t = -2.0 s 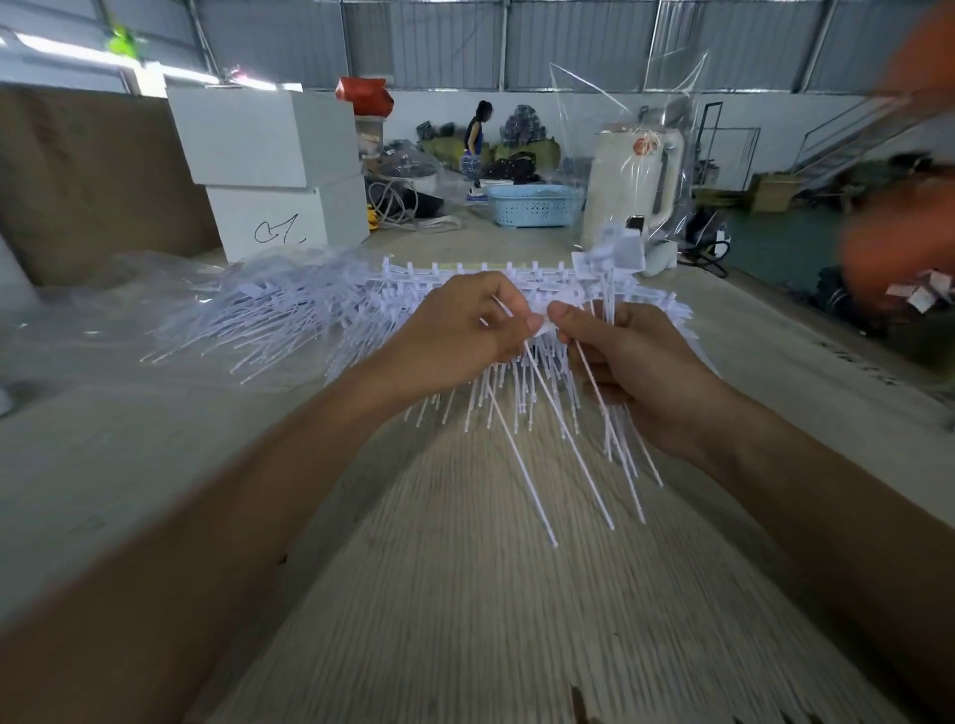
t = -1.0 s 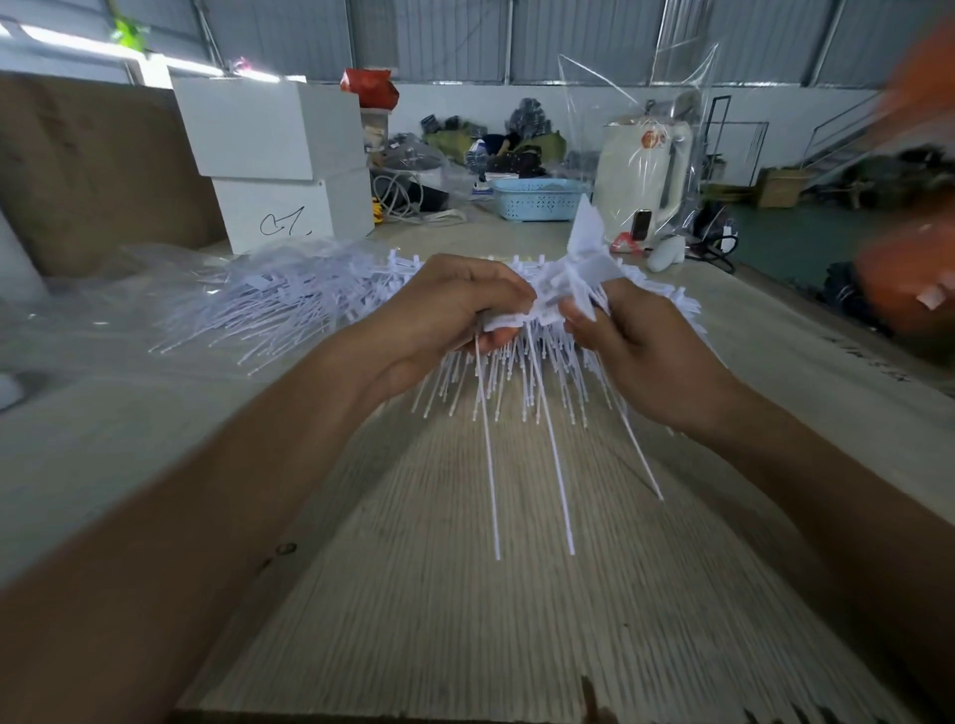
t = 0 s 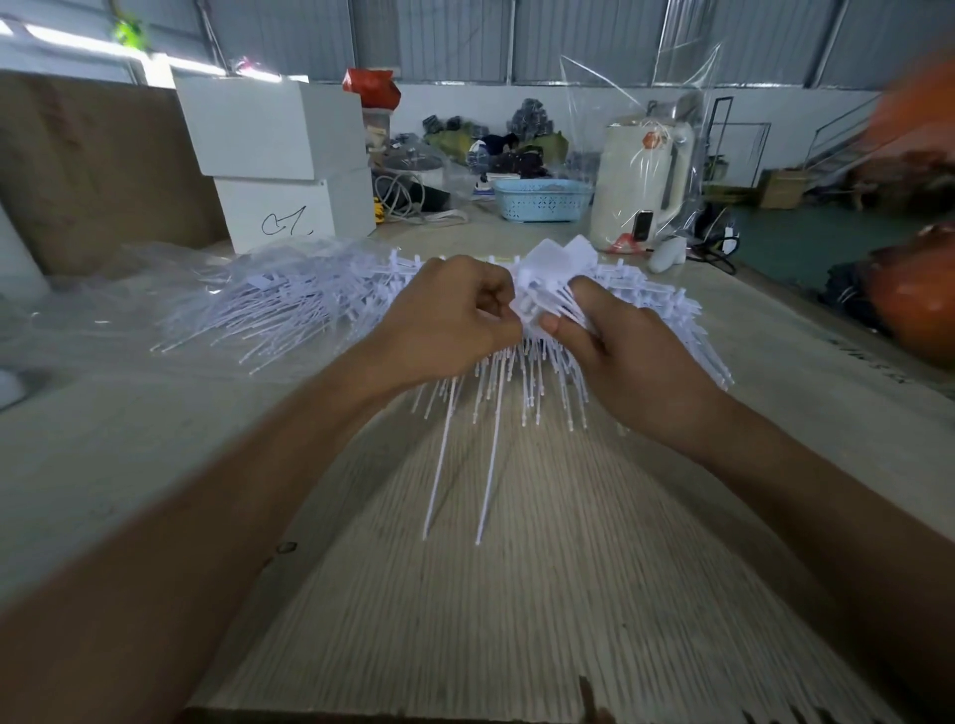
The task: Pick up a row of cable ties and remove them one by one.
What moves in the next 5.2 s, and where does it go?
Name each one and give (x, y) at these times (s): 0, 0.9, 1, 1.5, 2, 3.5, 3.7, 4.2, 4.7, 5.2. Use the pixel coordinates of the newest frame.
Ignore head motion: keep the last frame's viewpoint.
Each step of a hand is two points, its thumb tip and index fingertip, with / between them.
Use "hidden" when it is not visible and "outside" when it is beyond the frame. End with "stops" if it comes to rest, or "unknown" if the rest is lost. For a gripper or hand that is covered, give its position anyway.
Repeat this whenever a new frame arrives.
bunch of white cable ties: (561, 291) (603, 299) (600, 299) (599, 290) (564, 305) (611, 295) (663, 270) (680, 272) (663, 266) (557, 219)
short row of white cable ties: (495, 366) (539, 346) (539, 346) (534, 349) (513, 368) hidden hidden hidden hidden hidden
left hand: (530, 321)/(521, 326) (546, 329)/(537, 296) (544, 332)/(532, 296) (520, 322)/(530, 333) (524, 350)/(538, 356) (543, 264)/(532, 244) (583, 309)/(585, 367) (644, 389)/(642, 405) (631, 382)/(646, 406) (503, 295)/(498, 334)
right hand: (544, 316)/(567, 325) (535, 317)/(558, 343) (537, 313)/(564, 347) (549, 308)/(567, 334) (543, 335)/(573, 350) (569, 277)/(554, 335) (621, 241)/(623, 307) (641, 244)/(648, 302) (620, 242)/(620, 322) (507, 249)/(511, 267)

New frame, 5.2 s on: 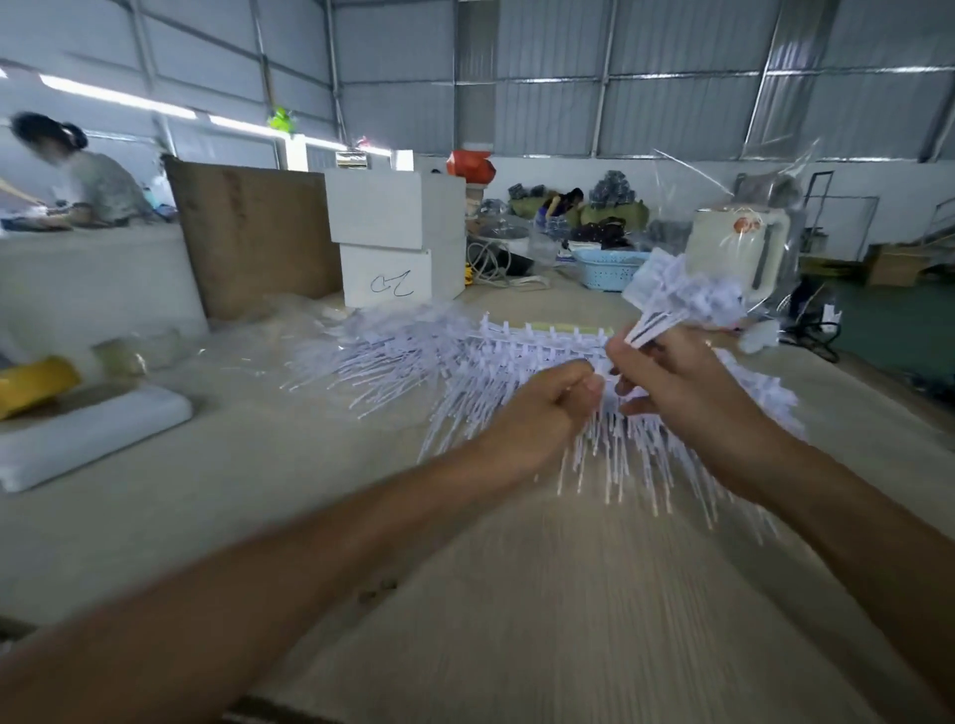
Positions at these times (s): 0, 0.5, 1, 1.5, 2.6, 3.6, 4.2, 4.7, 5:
bunch of white cable ties: (657, 316) (375, 359) (332, 363) (335, 349) (370, 308) hidden hidden hidden hidden
clear plastic bag of cable ties: (373, 351) (373, 351) (327, 341) (338, 334) (325, 313) (406, 347) stops
left hand: (598, 378)/(593, 416) (346, 434)/(347, 452) (300, 406)/(311, 409) (322, 376)/(322, 386) (352, 317)/(357, 326) (519, 379)/(503, 368) (463, 370)/(466, 381) (461, 368)/(466, 361) (477, 365)/(473, 346)
right hand: (606, 338)/(608, 353) (348, 398)/(351, 415) (375, 349)/(381, 340) (431, 293)/(405, 268) (403, 284)/(417, 303) (634, 414)/(634, 396) (749, 409)/(758, 394) (781, 413)/(775, 398) (794, 381)/(771, 361)

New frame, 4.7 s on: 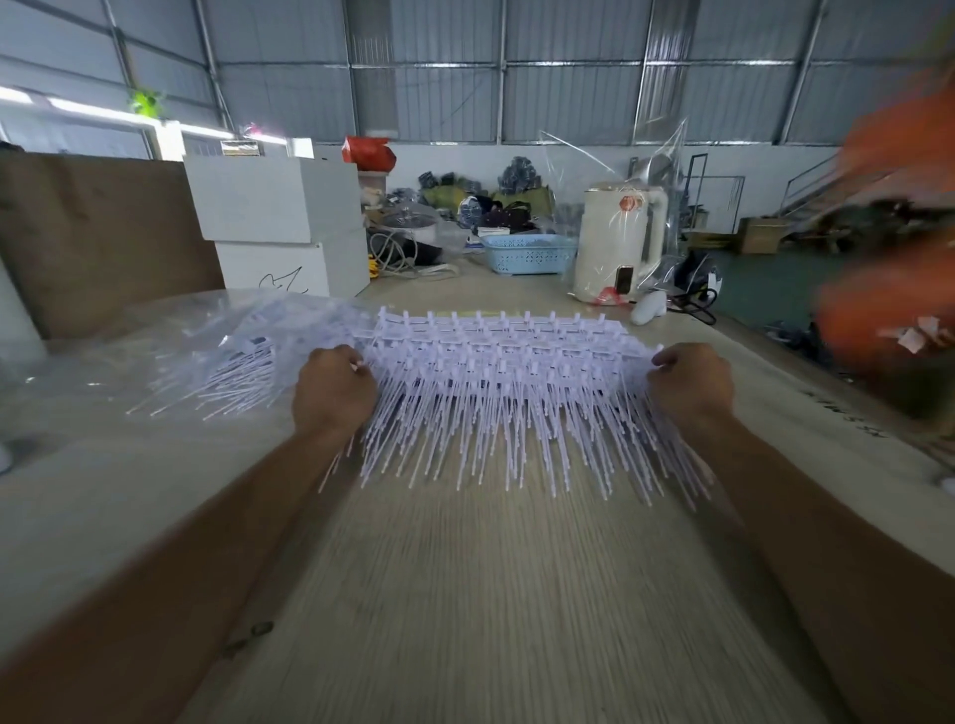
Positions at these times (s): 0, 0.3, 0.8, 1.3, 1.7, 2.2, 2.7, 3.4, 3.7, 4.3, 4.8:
long row of white cable ties: (507, 355) (512, 342) (516, 281) (495, 237) (495, 231) (496, 279) (456, 407) (497, 384) (477, 398) (433, 437) (429, 441)
left hand: (353, 367)/(359, 359) (368, 361)/(364, 342) (366, 328)/(362, 322) (304, 232)/(316, 232) (335, 284)/(361, 280) (344, 311)/(366, 311) (245, 236)/(292, 283) (299, 173)/(342, 224) (568, 321)/(567, 336) (537, 364)/(528, 400) (536, 366)/(529, 401)
right hand: (662, 376)/(658, 362) (670, 345)/(650, 329) (677, 297)/(664, 268) (701, 273)/(701, 240) (682, 257)/(665, 234) (655, 280)/(637, 280) (619, 369)/(608, 388) (666, 312)/(658, 320) (598, 349)/(586, 354) (570, 385)/(567, 395) (572, 376)/(566, 384)

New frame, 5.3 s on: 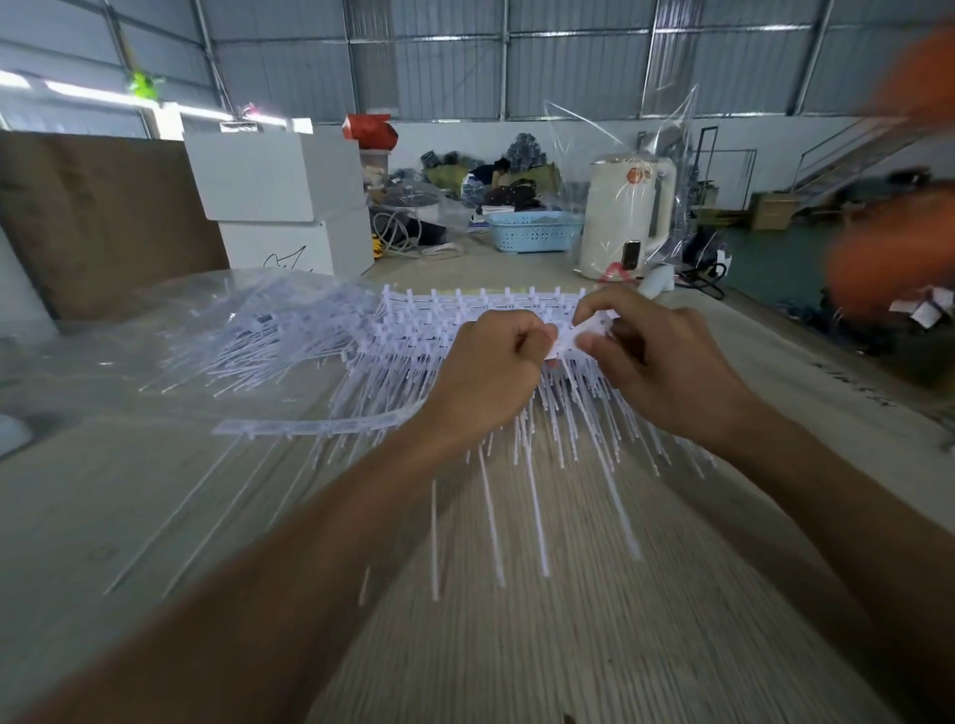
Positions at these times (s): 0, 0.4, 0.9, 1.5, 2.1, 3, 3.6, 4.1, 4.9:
long row of white cable ties: (425, 415) (435, 395) (433, 402) (438, 412) (415, 396) (419, 406) (428, 393) (421, 400) (417, 398)
small bunch of white cable ties: hidden hidden hidden (607, 290) (607, 294) (609, 316) (591, 311) (586, 308) (577, 324)
left hand: (544, 329)/(547, 370) (569, 324)/(566, 356) (543, 328)/(549, 343) (544, 330)/(542, 377) (545, 322)/(523, 366) (519, 330)/(549, 325) (551, 331)/(551, 328) (538, 321)/(510, 376) (546, 320)/(512, 369)
right hand: (587, 332)/(579, 320) (625, 313)/(604, 327) (590, 332)/(590, 336) (576, 346)/(578, 332) (576, 334)/(578, 333) (596, 349)/(585, 318) (573, 314)/(563, 370) (565, 333)/(566, 366) (575, 344)/(609, 359)

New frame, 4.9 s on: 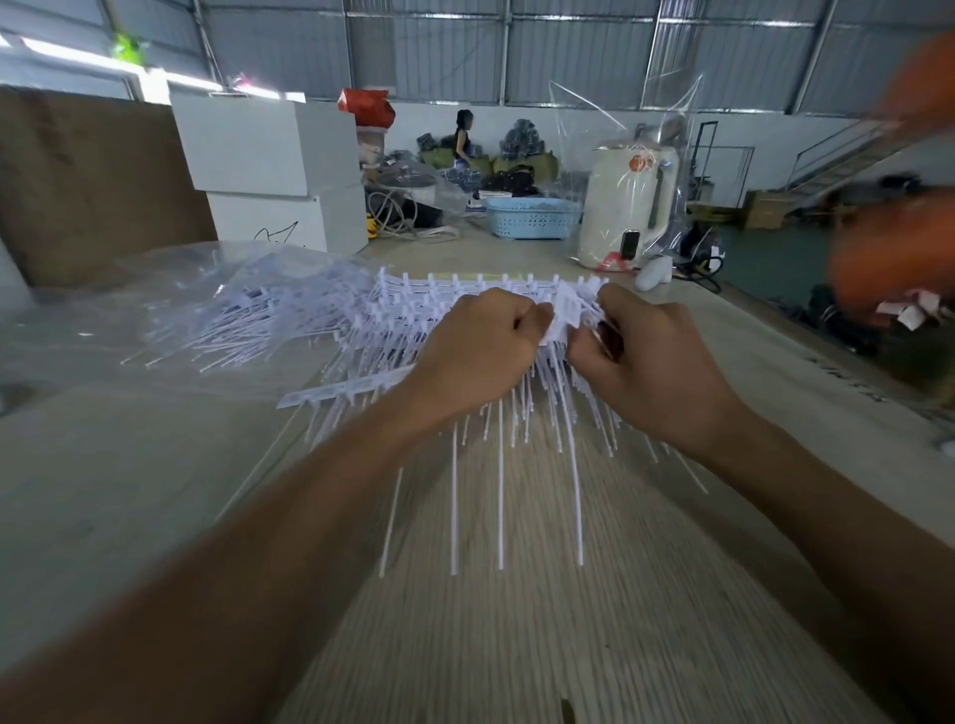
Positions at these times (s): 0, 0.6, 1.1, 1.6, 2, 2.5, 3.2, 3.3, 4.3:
long row of white cable ties: (415, 378) (412, 370) (405, 376) (420, 384) (429, 383) (436, 391) (438, 383) (437, 384) (463, 396)
small bunch of white cable ties: (582, 306) (557, 310) (637, 288) (598, 304) (609, 292) (616, 291) (585, 318) (578, 315) (639, 283)
left hand: (550, 301)/(513, 351) (543, 305)/(526, 334) (540, 303)/(524, 347) (546, 331)/(559, 326) (554, 324)/(531, 358) (542, 314)/(521, 360) (535, 327)/(505, 363) (532, 325)/(509, 364) (570, 297)/(561, 374)
right hand: (579, 327)/(614, 343) (553, 316)/(574, 302) (618, 289)/(625, 315) (562, 316)/(579, 366) (567, 312)/(584, 352) (564, 317)/(597, 359) (567, 333)/(624, 364) (566, 333)/(620, 361) (584, 293)/(600, 334)

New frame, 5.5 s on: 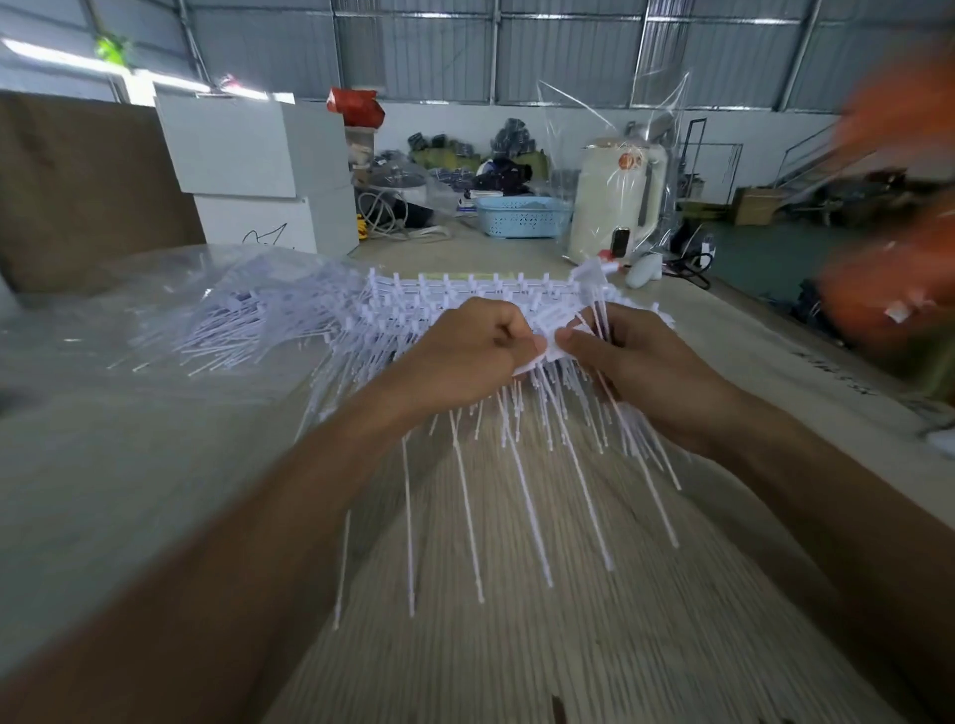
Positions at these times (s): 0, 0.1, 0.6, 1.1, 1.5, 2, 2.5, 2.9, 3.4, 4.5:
long row of white cable ties: (463, 403) (474, 392) (433, 372) (466, 379) (464, 385) (485, 385) (495, 381) (487, 389) (498, 367) (475, 388)
small bunch of white cable ties: (597, 299) (619, 287) (598, 286) (609, 276) (640, 274) (632, 281) (638, 281) (602, 301) (609, 289) (606, 293)
left hand: (542, 338)/(526, 365) (531, 323)/(514, 363) (529, 319)/(505, 349) (537, 281)/(493, 323) (528, 275)/(534, 336) (516, 342)/(555, 344) (533, 348)/(541, 337) (538, 345)/(529, 324) (525, 304)/(513, 350) (532, 322)/(505, 360)
right hand: (558, 329)/(575, 351) (575, 312)/(597, 338) (556, 320)/(586, 328) (563, 296)/(578, 327) (608, 283)/(609, 308) (581, 314)/(574, 313) (597, 281)/(569, 327) (543, 340)/(566, 367) (557, 315)/(575, 351) (554, 340)/(602, 361)

